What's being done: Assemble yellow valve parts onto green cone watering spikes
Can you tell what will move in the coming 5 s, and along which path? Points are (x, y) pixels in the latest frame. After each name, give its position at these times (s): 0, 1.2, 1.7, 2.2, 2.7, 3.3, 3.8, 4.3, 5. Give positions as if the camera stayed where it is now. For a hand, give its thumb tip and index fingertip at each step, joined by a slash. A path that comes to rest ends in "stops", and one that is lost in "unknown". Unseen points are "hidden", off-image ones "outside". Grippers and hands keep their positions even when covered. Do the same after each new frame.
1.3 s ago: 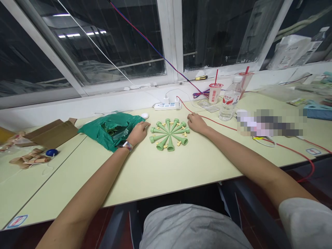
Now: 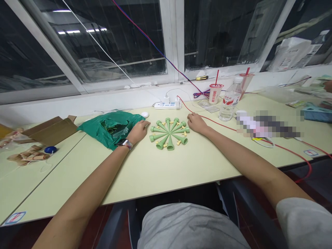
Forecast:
green cone watering spike: (179, 138) (179, 138) (179, 138) (179, 138) (179, 138) (179, 138) (183, 117) (174, 129) (174, 130)
small yellow valve: (178, 142) (178, 142) (178, 142) (178, 142) (178, 142) (180, 143) (176, 136) (170, 128) (168, 129)
left hand: (146, 127)/(151, 124) (146, 127)/(152, 124) (146, 127)/(152, 124) (146, 127)/(151, 124) (145, 128)/(151, 124) (145, 128)/(151, 124) (146, 118)/(150, 116) (171, 128)/(170, 127) (172, 129)/(171, 129)
right hand: (190, 120)/(187, 119) (190, 120)/(187, 119) (190, 120)/(188, 119) (191, 118)/(188, 116) (187, 135)/(185, 136) (187, 143)/(182, 137) (181, 121)/(178, 117) (167, 123)/(169, 121) (169, 127)/(169, 122)

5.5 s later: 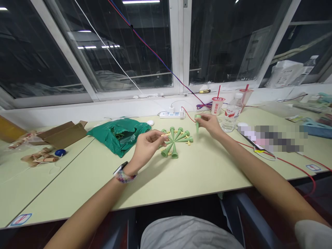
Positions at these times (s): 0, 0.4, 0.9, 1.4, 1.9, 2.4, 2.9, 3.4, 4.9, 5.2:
green cone watering spike: (198, 123) (204, 121) (203, 122) stops
green cone watering spike: (174, 151) (174, 151) (174, 151) (175, 148) (176, 139) (176, 140) (175, 142) (174, 131) (207, 120) (207, 121)
green cone watering spike: (186, 140) (186, 140) (186, 140) (184, 139) (186, 138) (189, 137) (194, 135) stops
green cone watering spike: (173, 132) (173, 132) (173, 132) (172, 131) (168, 126) (174, 126) stops
green cone watering spike: (178, 133) (178, 133) (178, 133) (179, 131) (174, 125) (181, 126) stops
small yellow valve: (167, 138) (180, 165) (176, 166) stops
small yellow valve: hidden hidden hidden hidden hidden hidden hidden (169, 136) (174, 153) (175, 154)
left hand: (171, 137)/(170, 141) (182, 167)/(182, 167) (175, 161)/(176, 159) (175, 151)/(179, 141) (175, 139)/(179, 133) (167, 136)/(169, 133) (173, 145)/(176, 139) (171, 137)/(173, 128) (177, 154)/(177, 156) (178, 157)/(178, 157)
right hand: (193, 120)/(192, 119) (204, 124)/(205, 123) (203, 121)/(205, 120) (182, 141)/(179, 132) (181, 131)/(180, 129) (179, 142)/(173, 139) (178, 144)/(173, 142) (176, 134)/(176, 130) (207, 122)/(209, 119) (207, 123)/(208, 123)

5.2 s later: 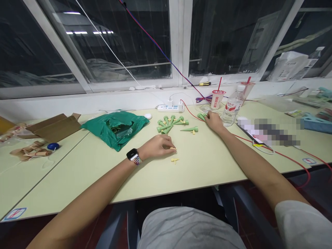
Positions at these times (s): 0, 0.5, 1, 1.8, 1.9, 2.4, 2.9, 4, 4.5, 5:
green cone watering spike: (191, 129) (191, 129) (191, 129) (182, 132) (181, 130) (176, 127) (175, 125) (209, 114) (208, 117) (208, 117)
small yellow valve: (193, 132) (193, 132) (193, 133) (175, 135) (173, 133) (171, 131) (172, 132) (175, 145) (175, 148) (174, 149)
left hand: (176, 151)/(176, 151) (180, 163)/(182, 151) (176, 156)/(179, 152) (176, 137)/(175, 136) (175, 134)/(173, 133) (175, 131)/(170, 132) (175, 131)/(174, 132) (173, 145)/(174, 147) (174, 146)/(174, 148) (166, 135)/(165, 132)
right hand: (206, 117)/(206, 117) (205, 118)/(205, 118) (194, 129)/(192, 127) (174, 134)/(175, 132) (174, 136)/(173, 128) (176, 131)/(172, 121) (180, 129)/(172, 125) (211, 116)/(211, 115) (209, 117)/(209, 119) (203, 116)/(204, 113)

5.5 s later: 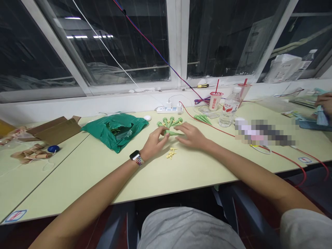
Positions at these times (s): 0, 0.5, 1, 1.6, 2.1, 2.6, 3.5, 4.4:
green cone watering spike: (172, 133) (175, 132) (176, 130) (176, 128) (205, 112) (210, 116) hidden (209, 118)
green cone watering spike: (162, 129) (162, 129) (162, 129) (162, 129) (162, 129) (162, 129) (164, 132) (175, 130)
small yellow valve: hidden (172, 135) (174, 134) (173, 133) (172, 140) (174, 146) stops
left hand: (169, 133)/(169, 131) (175, 134)/(172, 135) (177, 134)/(172, 135) (174, 132)/(170, 134) (175, 140)/(172, 142) (176, 144)/(175, 147) (161, 135)/(163, 132) (176, 134)/(173, 136)
right hand: (178, 136)/(174, 129) (174, 135)/(173, 138) (174, 131)/(174, 131) (174, 130)/(175, 131) (206, 114)/(206, 115) (210, 117)/(211, 115) (194, 121)/(191, 119) (175, 132)/(173, 131)

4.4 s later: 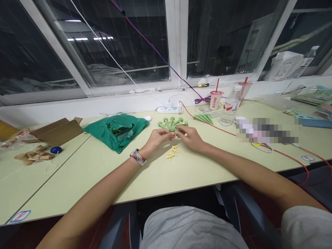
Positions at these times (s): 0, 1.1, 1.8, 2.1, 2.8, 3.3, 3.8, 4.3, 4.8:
green cone watering spike: (175, 129) (213, 116) (213, 118) (213, 119) (213, 119) hidden hidden hidden hidden
green cone watering spike: (182, 124) (182, 124) (182, 124) (183, 125) (175, 131) (207, 111) (212, 114) (213, 115) (214, 117)
small yellow valve: (173, 133) (172, 137) (175, 142) stops
small yellow valve: hidden hidden hidden hidden (171, 135) (161, 128) (166, 131) stops
left hand: (176, 134)/(173, 136) (175, 137)/(172, 139) (175, 140)/(177, 143) (174, 139)/(176, 140) (173, 134)/(173, 134) (163, 128)/(162, 131) (168, 132)/(166, 133) stops
right hand: (176, 132)/(174, 131) (215, 119)/(214, 116) (200, 120)/(197, 118) (188, 127)/(186, 122) (176, 135)/(170, 128) (205, 113)/(206, 107) (210, 115)/(211, 112) (211, 115)/(212, 112) (216, 117)/(215, 113)

